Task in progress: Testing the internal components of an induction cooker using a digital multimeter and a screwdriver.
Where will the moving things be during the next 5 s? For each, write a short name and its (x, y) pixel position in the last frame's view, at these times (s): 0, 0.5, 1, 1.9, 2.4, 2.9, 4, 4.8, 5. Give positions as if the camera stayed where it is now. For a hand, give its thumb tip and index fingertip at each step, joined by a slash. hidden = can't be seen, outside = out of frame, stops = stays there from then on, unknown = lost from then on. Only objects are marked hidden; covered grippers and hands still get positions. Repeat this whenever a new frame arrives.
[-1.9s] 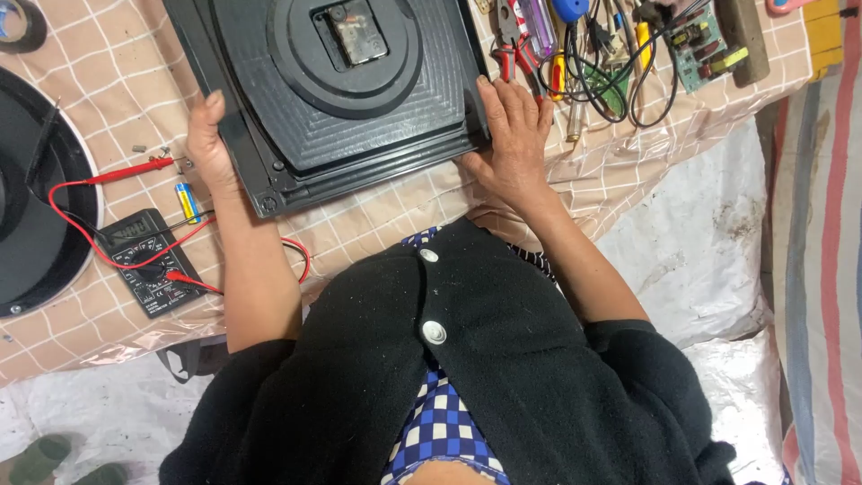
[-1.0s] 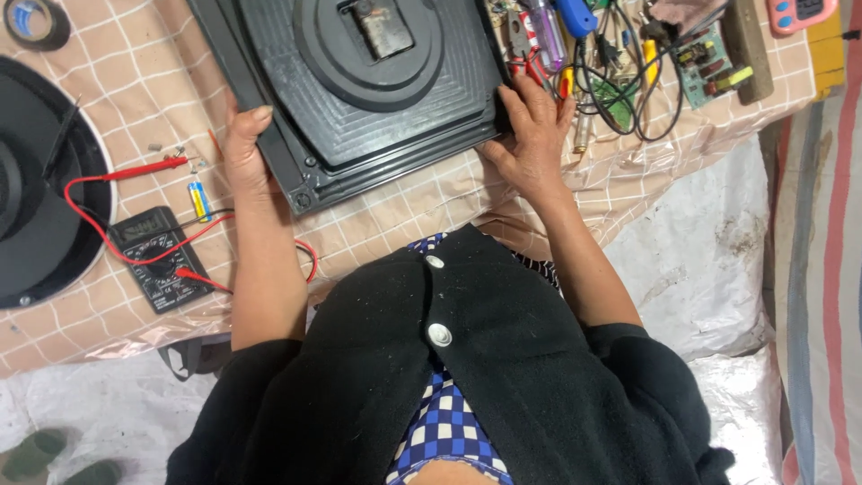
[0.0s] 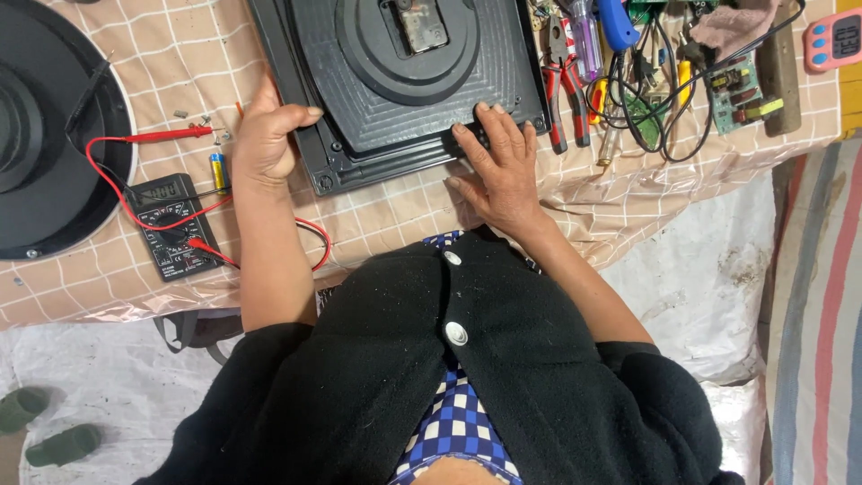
black square plastic casing: (407, 65) (405, 72) (401, 90) stops
small metal screw: hidden hidden hidden hidden hidden hidden (392, 176) (430, 167) (431, 167)
left hand: (306, 121)/(300, 59) (306, 127)/(303, 87) (289, 138)/(280, 97) (199, 163)/(203, 152) (211, 148)/(204, 142) (209, 139)/(207, 135) (381, 171)/(385, 167) (424, 169)/(428, 171) (423, 168)/(430, 168)
right hand: (446, 176)/(454, 130) (463, 166)/(465, 153) (532, 139)/(538, 135) (550, 143)/(544, 128) (545, 137)/(542, 122) (545, 138)/(544, 125) (524, 153)/(529, 142) (430, 175)/(438, 163) (431, 172)/(435, 167)

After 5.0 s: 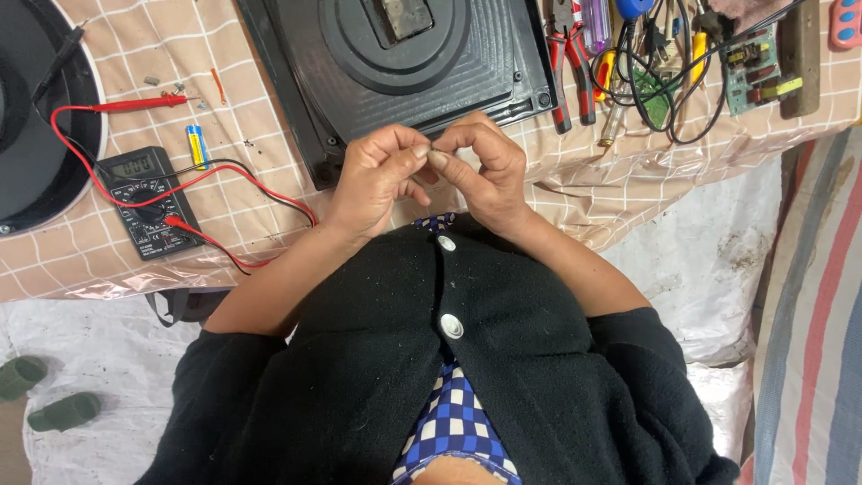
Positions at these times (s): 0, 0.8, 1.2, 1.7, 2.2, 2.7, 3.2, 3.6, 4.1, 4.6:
red multimeter probe: (144, 102) (144, 102) (144, 102) (144, 102) (116, 117) (125, 150) (99, 146) stops
small metal screw: (431, 148) (425, 168) hidden hidden hidden hidden hidden hidden hidden hidden
small metal piece: hidden hidden hidden hidden hidden hidden hidden (200, 101) (385, 140) (390, 140)
left hand: (422, 149)/(430, 148) (419, 168)/(427, 165) (370, 164)/(375, 158) (175, 114)/(171, 130) (162, 123)/(160, 107) (158, 125)/(163, 129) (176, 100)/(178, 94) (191, 107)/(186, 104) (370, 145)/(377, 139) (380, 137)/(385, 137)
right hand: (431, 154)/(435, 148) (423, 174)/(431, 169) (420, 170)/(424, 169) (430, 175)/(431, 173) (431, 174)/(431, 172) (431, 175)/(428, 172) (430, 175)/(428, 172) (429, 173)/(427, 170) (395, 162)/(386, 147) (386, 157)/(387, 132)

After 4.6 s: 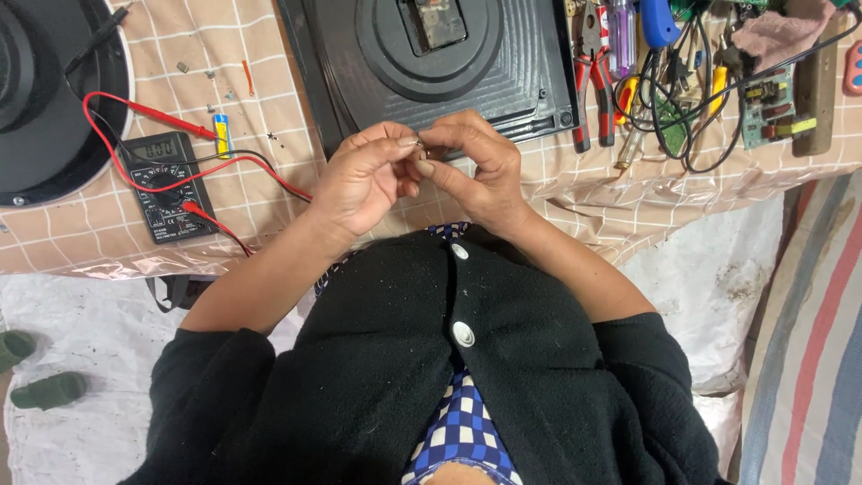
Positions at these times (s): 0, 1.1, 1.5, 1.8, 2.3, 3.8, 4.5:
small metal piece: (419, 145) (406, 133) (402, 129) (472, 116) (478, 124) (471, 152) (464, 158)
left hand: (408, 141)/(412, 141) (380, 115)/(419, 113) (378, 111)/(417, 115) (360, 116)/(401, 99) (185, 67)/(191, 63) (183, 65)/(186, 56) (198, 80)/(200, 78)
right hand: (416, 162)/(420, 137) (415, 141)/(424, 139) (410, 135)/(418, 135) (479, 121)/(483, 120) (493, 130)/(492, 120) (474, 154)/(486, 151) (467, 162)/(477, 154)

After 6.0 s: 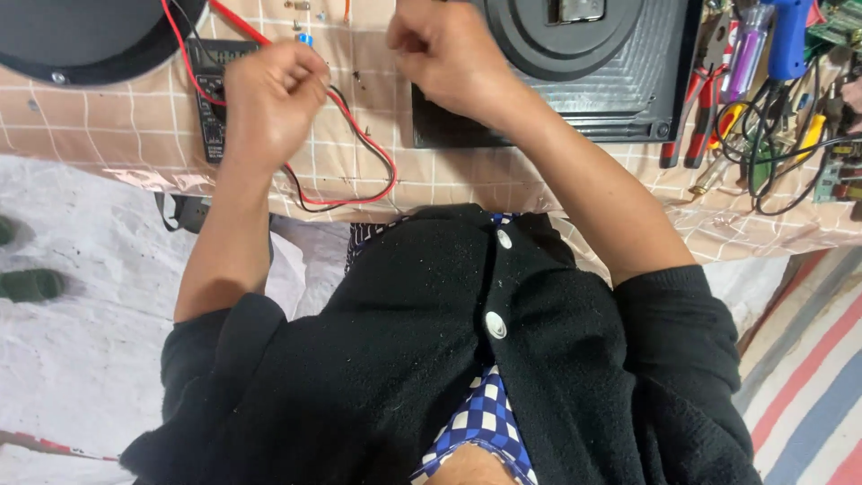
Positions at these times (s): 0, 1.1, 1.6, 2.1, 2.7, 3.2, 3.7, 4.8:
black square plastic casing: (558, 54) (558, 54) (558, 54) (558, 54) (558, 54) (558, 54) (533, 61) (529, 47)
small metal screw: (327, 89) (467, 167) (491, 170) (503, 176) (503, 154) (490, 153) (473, 134) (434, 104)
left hand: (321, 82)/(326, 78) (462, 158)/(473, 161) (484, 164)/(483, 171) (450, 142)/(460, 140) (397, 119)/(387, 99) (389, 108)/(386, 100) (409, 122)/(422, 85) (408, 119)/(420, 85)
right hand: (407, 63)/(400, 53) (499, 183)/(499, 176) (502, 180)/(501, 167) (510, 180)/(511, 178) (510, 161)/(512, 161) (499, 152)/(503, 156) (476, 142)/(477, 142) (445, 104)/(443, 102)

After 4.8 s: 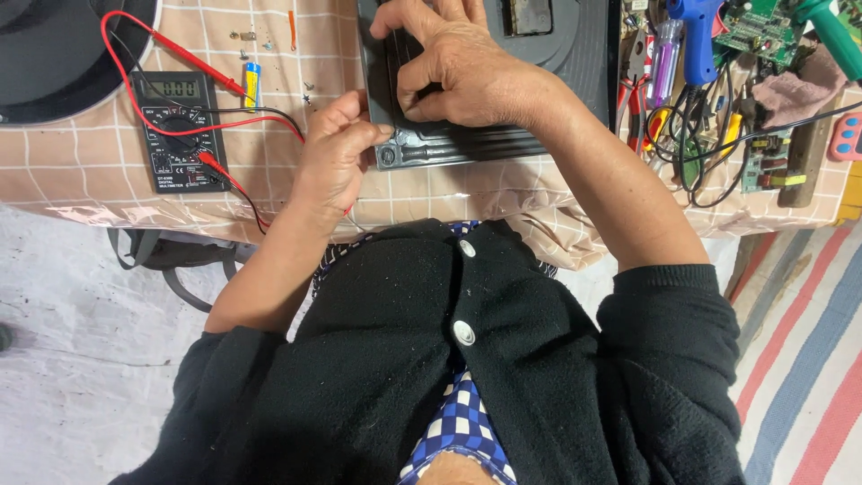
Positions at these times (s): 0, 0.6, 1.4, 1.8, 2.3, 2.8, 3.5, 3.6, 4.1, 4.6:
black square plastic casing: (493, 59) (495, 58) (499, 60) (500, 58) (497, 60) (499, 73) (503, 78) (495, 75) (506, 80) (493, 85)
small metal screw: (404, 117) (405, 115) (407, 115) (407, 114) (408, 125) (409, 137) stops
left hand: (380, 133)/(390, 99) (381, 134)/(391, 100) (383, 132)/(392, 99) (382, 133)/(393, 101) (382, 138)/(391, 97) (391, 123)/(384, 110) (393, 135)/(382, 124) (392, 134)/(380, 124) (397, 141)/(389, 127) (382, 135)/(374, 123)
right hand: (415, 116)/(413, 115) (413, 118)/(410, 111) (417, 114)/(419, 111) (418, 111)/(418, 108) (408, 109)/(403, 100) (484, 183)/(490, 162) (489, 190)/(504, 163) (492, 189)/(513, 160) (506, 178)/(535, 147) (550, 181)/(584, 156)

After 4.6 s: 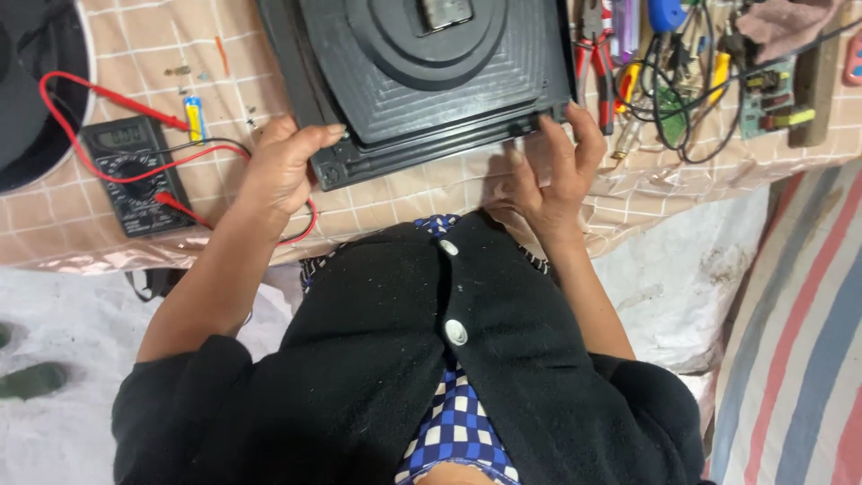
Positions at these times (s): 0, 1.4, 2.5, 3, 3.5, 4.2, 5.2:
black square plastic casing: (422, 61) (400, 45) (405, 52) (401, 52) (429, 67) (431, 64) (429, 59)
yellow-handled screwdriver: (626, 85) (626, 85) (626, 85) (667, 83) (607, 76) (357, 138) (349, 135)
left hand: (334, 134)/(325, 123) (326, 148)/(323, 130) (329, 146)/(328, 130) (326, 147)/(327, 131) (332, 140)/(335, 127) (332, 155)/(340, 129) (332, 155)/(340, 128)
right hand: (510, 150)/(540, 118) (619, 108)/(620, 108) (636, 92)/(654, 97) (672, 107)/(674, 93) (598, 66)/(612, 64) (354, 137)/(345, 128) (349, 133)/(339, 121)

